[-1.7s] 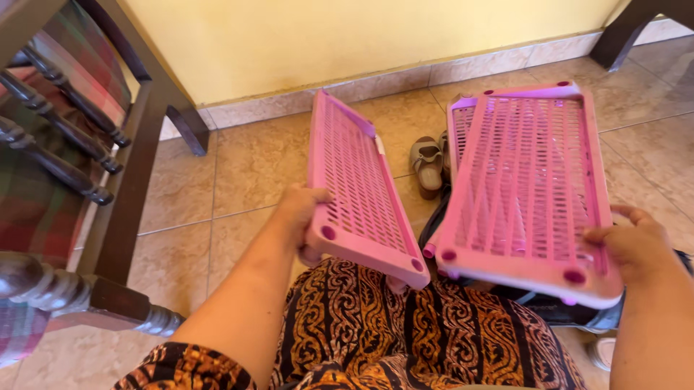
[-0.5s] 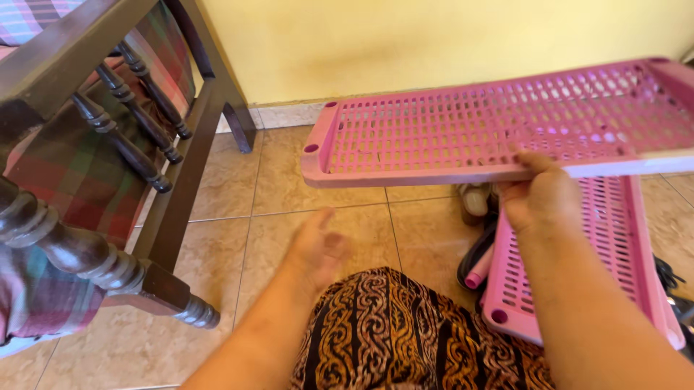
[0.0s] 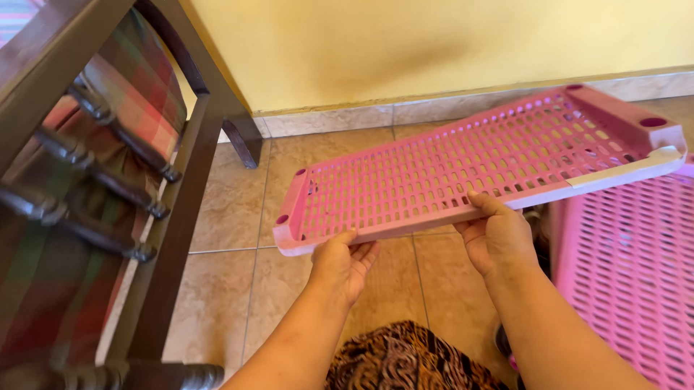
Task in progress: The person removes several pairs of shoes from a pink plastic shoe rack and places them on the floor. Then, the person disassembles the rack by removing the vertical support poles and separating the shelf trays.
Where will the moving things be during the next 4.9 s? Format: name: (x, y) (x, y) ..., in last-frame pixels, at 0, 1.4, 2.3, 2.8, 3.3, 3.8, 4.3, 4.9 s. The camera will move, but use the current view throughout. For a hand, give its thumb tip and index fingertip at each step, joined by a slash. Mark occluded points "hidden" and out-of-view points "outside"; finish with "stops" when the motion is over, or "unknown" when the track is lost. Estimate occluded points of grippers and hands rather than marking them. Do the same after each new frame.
pink shelf tray with white tape: (466, 173) (376, 191) stops
pink slotted shelf tray: (634, 271) (634, 271) (634, 271) (634, 271) (622, 278) (622, 258) (559, 250) (516, 231)
left hand: (352, 229)/(355, 224) (378, 192)/(381, 197) (431, 159)/(426, 161) (428, 155)/(431, 160) (444, 249)/(448, 247) (543, 349)/(538, 329) (522, 322)/(531, 299) (393, 250)/(429, 262)
right hand: (476, 195)/(484, 181) (460, 194)/(446, 199) (485, 175)/(480, 180) (464, 177)/(469, 183) (524, 284)/(565, 272) (553, 270)/(599, 252) (630, 332)/(674, 331) (600, 330)/(605, 291)

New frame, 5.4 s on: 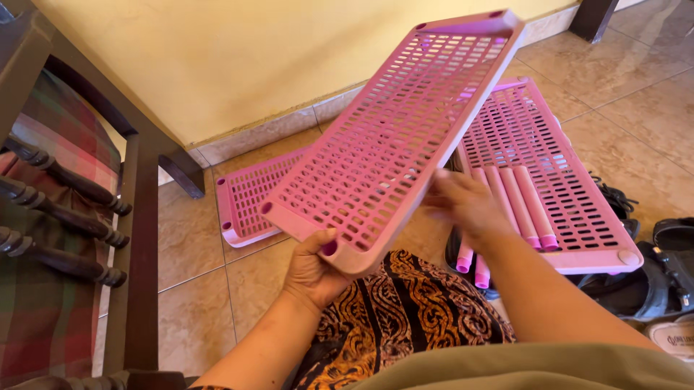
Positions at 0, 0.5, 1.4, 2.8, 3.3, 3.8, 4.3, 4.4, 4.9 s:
pink slotted shelf tray: (393, 141) (367, 163) (375, 213) (342, 234) (336, 240) stops
pale pink support pole: (535, 206) (528, 200) (561, 157) (420, 193) (332, 218) (356, 254) (355, 258) (352, 252) (346, 183)
bunch of pink support poles: (499, 200) (499, 200) (499, 200) (499, 200) (499, 200) (499, 200) (492, 200) (497, 195) (371, 168)
pink support pole: (519, 206) (519, 206) (519, 206) (519, 206) (519, 206) (513, 201) (509, 198) (509, 195) (392, 162)
left hand: (334, 233)/(351, 204) (316, 236)/(328, 212) (236, 269)/(263, 246) (259, 268)/(249, 261) (351, 229)/(354, 234) (366, 259)/(370, 263) (365, 260)/(371, 264) (363, 257)/(367, 256) (387, 175)/(390, 178)
right hand: (441, 177)/(431, 179) (529, 242)/(552, 229) (495, 170)/(508, 167) (407, 216)/(419, 226) (372, 259)/(370, 248) (488, 236)/(525, 218) (490, 226)/(509, 228) (498, 216)/(500, 221) (402, 206)/(405, 196)

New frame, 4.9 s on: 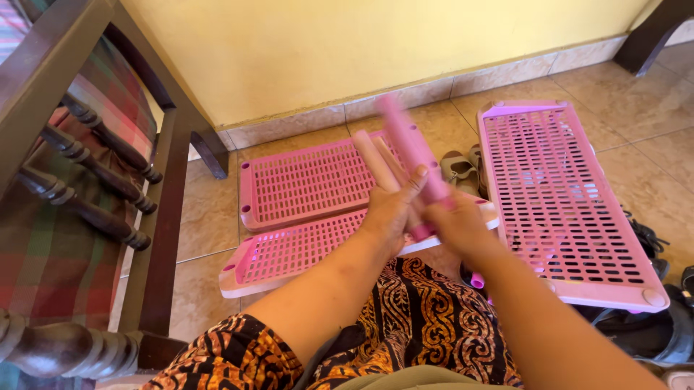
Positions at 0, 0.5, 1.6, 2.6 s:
pale pink support pole: (382, 175) (329, 184) (344, 151) (355, 146)
bunch of pink support poles: (410, 163) (330, 168) (349, 104) (364, 99)
pink support pole: (425, 163) (356, 173) (442, 123) (415, 107)
left hand: (421, 174)/(421, 178) (372, 194)/(366, 177) (367, 163)/(363, 161) (379, 158)/(373, 155)
right hand: (429, 207)/(433, 199) (377, 212)/(374, 205) (447, 128)/(450, 136) (414, 95)/(417, 111)

